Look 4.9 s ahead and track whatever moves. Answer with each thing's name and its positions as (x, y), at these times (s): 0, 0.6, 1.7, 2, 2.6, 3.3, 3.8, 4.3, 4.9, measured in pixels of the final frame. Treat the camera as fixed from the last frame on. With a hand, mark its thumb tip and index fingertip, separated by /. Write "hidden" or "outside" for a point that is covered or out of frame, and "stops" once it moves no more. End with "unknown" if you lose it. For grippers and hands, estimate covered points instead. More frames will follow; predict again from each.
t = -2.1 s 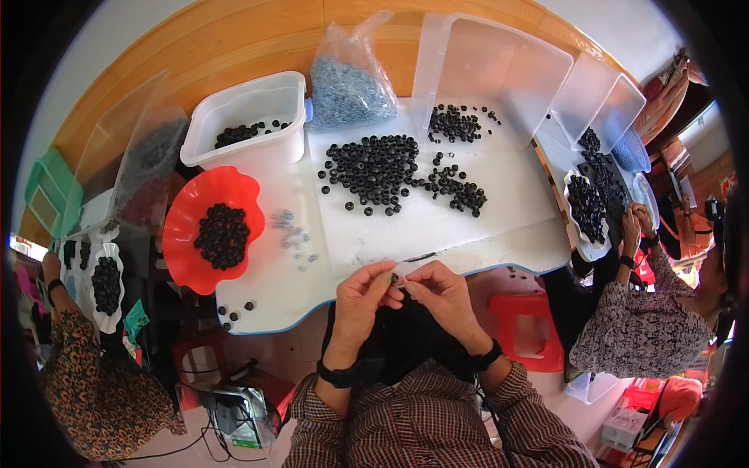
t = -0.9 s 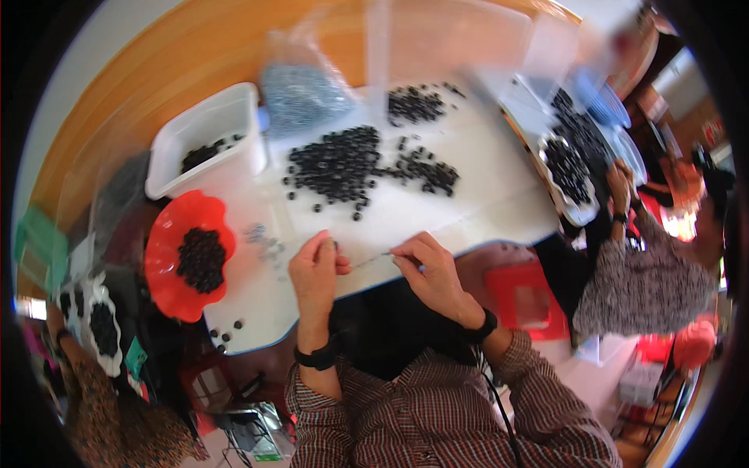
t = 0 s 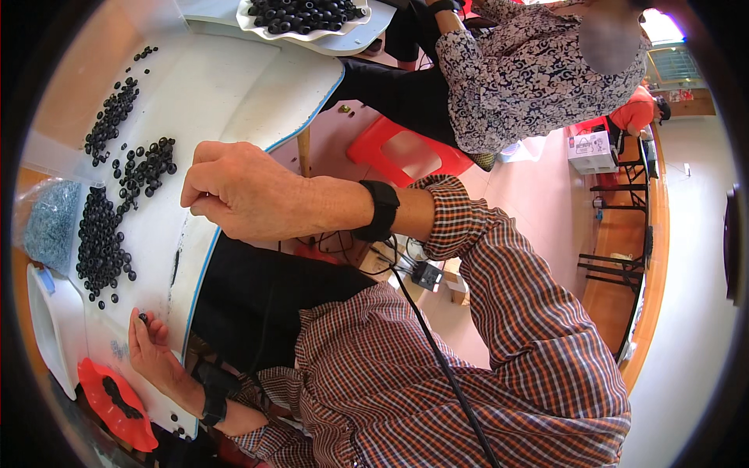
round black plastic cap: (143, 317) (150, 320) (165, 317) (171, 319) (177, 317) (173, 291) stops
left hand: (137, 319)/(135, 308) (143, 324)/(143, 314) (158, 322)/(159, 305) (163, 326)/(165, 308) (168, 325)/(170, 307) (164, 294)/(167, 277) stops
right hand: (201, 205)/(199, 209) (204, 244)/(202, 243) (187, 292)/(178, 290) (182, 291)/(170, 290) (182, 291)/(165, 285) (191, 195)/(184, 189) (187, 185)/(177, 175) (189, 183)/(184, 176) (206, 158)/(192, 155)

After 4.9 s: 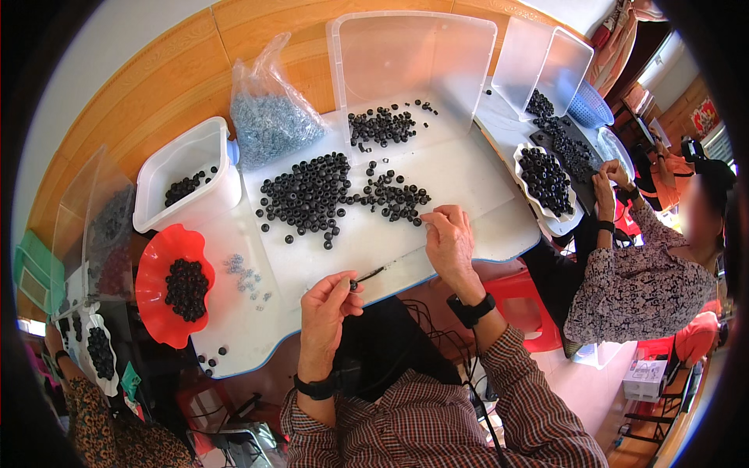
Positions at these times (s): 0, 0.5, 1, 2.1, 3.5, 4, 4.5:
small black plastic insert: (417, 222) (407, 219) (408, 224) (375, 286) hidden hidden hidden
left hand: (344, 280)/(354, 274) (345, 281)/(354, 273) (347, 281)/(356, 275) (354, 288)/(364, 277) (353, 291)/(359, 279) (351, 293)/(360, 284) (355, 298)/(363, 288)
right hand: (434, 227)/(427, 217) (419, 230)/(413, 219) (412, 230)/(412, 220) (383, 287)/(374, 281) (375, 289)/(369, 281) (371, 294)/(365, 288) (368, 301)/(361, 294)

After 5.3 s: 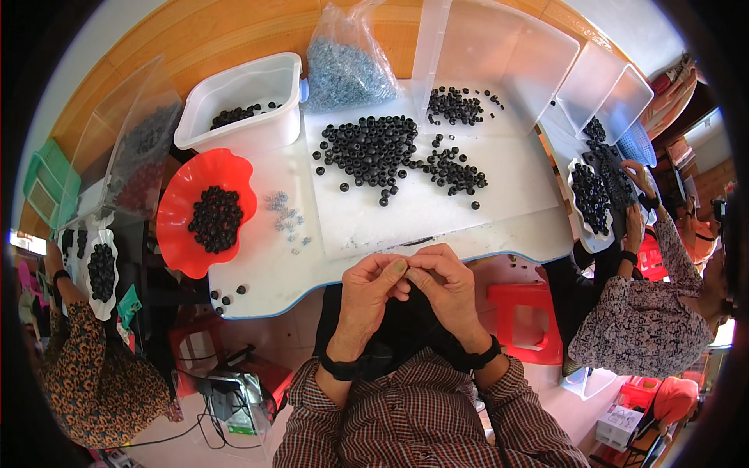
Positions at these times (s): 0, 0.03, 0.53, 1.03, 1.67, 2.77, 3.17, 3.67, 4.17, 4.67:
round black plastic cap: hidden hidden (407, 267) (406, 266) (406, 268) (392, 274) (387, 277) (368, 269) (233, 238) hidden
left hand: (398, 262)/(404, 258) (398, 262)/(404, 258) (392, 260)/(405, 255) (392, 259)/(404, 254) (395, 263)/(404, 255) (397, 272)/(402, 263) (374, 272)/(391, 262) (357, 264)/(373, 256) (222, 239)/(231, 227) (237, 233)/(241, 218)
right hand: (411, 272)/(410, 261) (411, 272)/(410, 262) (418, 270)/(417, 261) (416, 271)/(417, 260) (415, 272)/(415, 263) (407, 283)/(407, 271) (415, 279)/(414, 265) (409, 277)/(407, 266) (420, 284)/(418, 277) (446, 249)/(442, 240)

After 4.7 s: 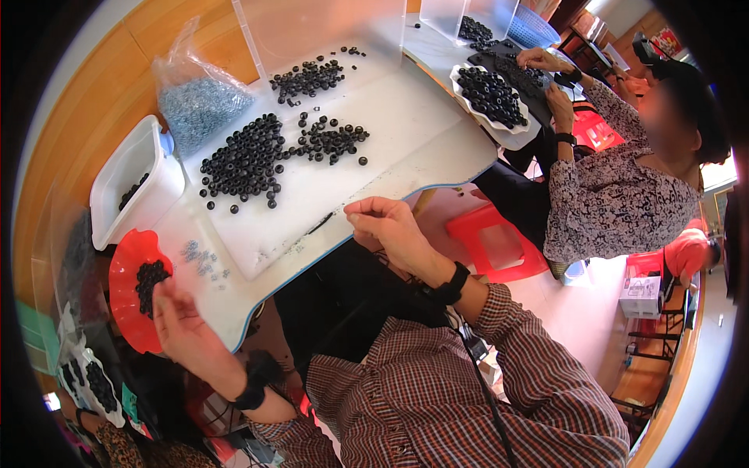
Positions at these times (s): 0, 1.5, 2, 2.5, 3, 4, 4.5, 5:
black wrist camera with strap: hidden (435, 272) (448, 283) (458, 282) (459, 302) (397, 260) (435, 258) (485, 276)
left hand: (166, 299)/(166, 284) (443, 286)/(436, 275) (439, 287)/(434, 285) (443, 289)/(438, 285) (443, 301)/(436, 300) (401, 265)/(401, 268) (434, 259)/(434, 258) (493, 288)/(490, 281)
right hand: (351, 218)/(346, 212) (375, 190)/(373, 185) (397, 229)/(390, 228) (422, 241)/(418, 231) (425, 264)/(421, 238) (462, 293)/(452, 279) (476, 308)/(475, 287) (476, 305)/(494, 253)

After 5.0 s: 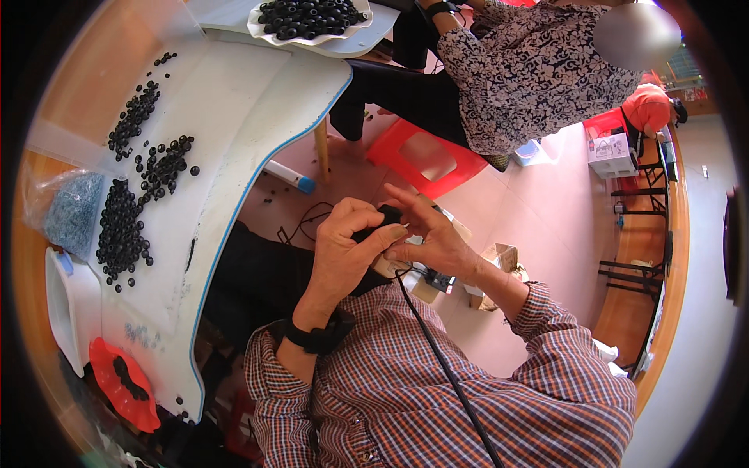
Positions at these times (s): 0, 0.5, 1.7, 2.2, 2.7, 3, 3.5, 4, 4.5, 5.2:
black wrist camera with strap: (384, 220) (407, 224) (412, 267) (333, 235) (229, 240) (238, 265) (224, 275) (219, 289) (221, 273) (204, 271)
left hand: (397, 233)/(391, 225) (416, 236)/(410, 219) (417, 273)/(419, 252) (325, 242)/(324, 223) (213, 256)/(202, 236) (235, 282)/(222, 263) (227, 300)/(199, 283) (232, 292)/(223, 289) (223, 287)/(210, 282) (221, 287)/(214, 288)
right hand: (389, 258)/(389, 185) (395, 254)/(396, 200) (417, 290)/(419, 227) (432, 283)/(432, 254) (435, 255)/(432, 246) (322, 262)/(299, 223) (246, 286)/(226, 253) (241, 286)/(225, 272) (238, 278)/(231, 277) (220, 271)/(194, 271)

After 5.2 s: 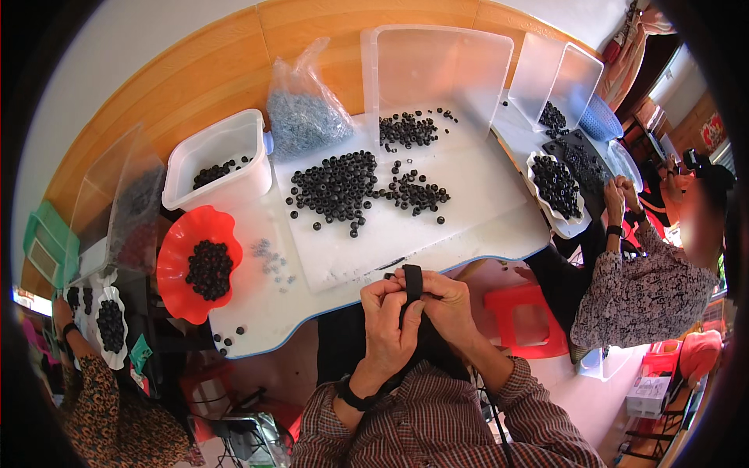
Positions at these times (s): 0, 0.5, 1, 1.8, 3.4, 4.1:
black wrist camera with strap: (412, 283) (406, 277) (420, 277) (438, 275) (457, 289) (455, 291)
left hand: (421, 304)/(412, 300) (421, 302)/(412, 302) (422, 301)/(415, 299) (443, 303)/(433, 306) (449, 307)/(441, 309) (456, 309)/(441, 308)
right hand: (413, 292)/(402, 276) (401, 290)/(392, 266) (398, 285)/(401, 254) (409, 280)/(419, 233) (412, 258)/(431, 216) (428, 239)/(433, 211)

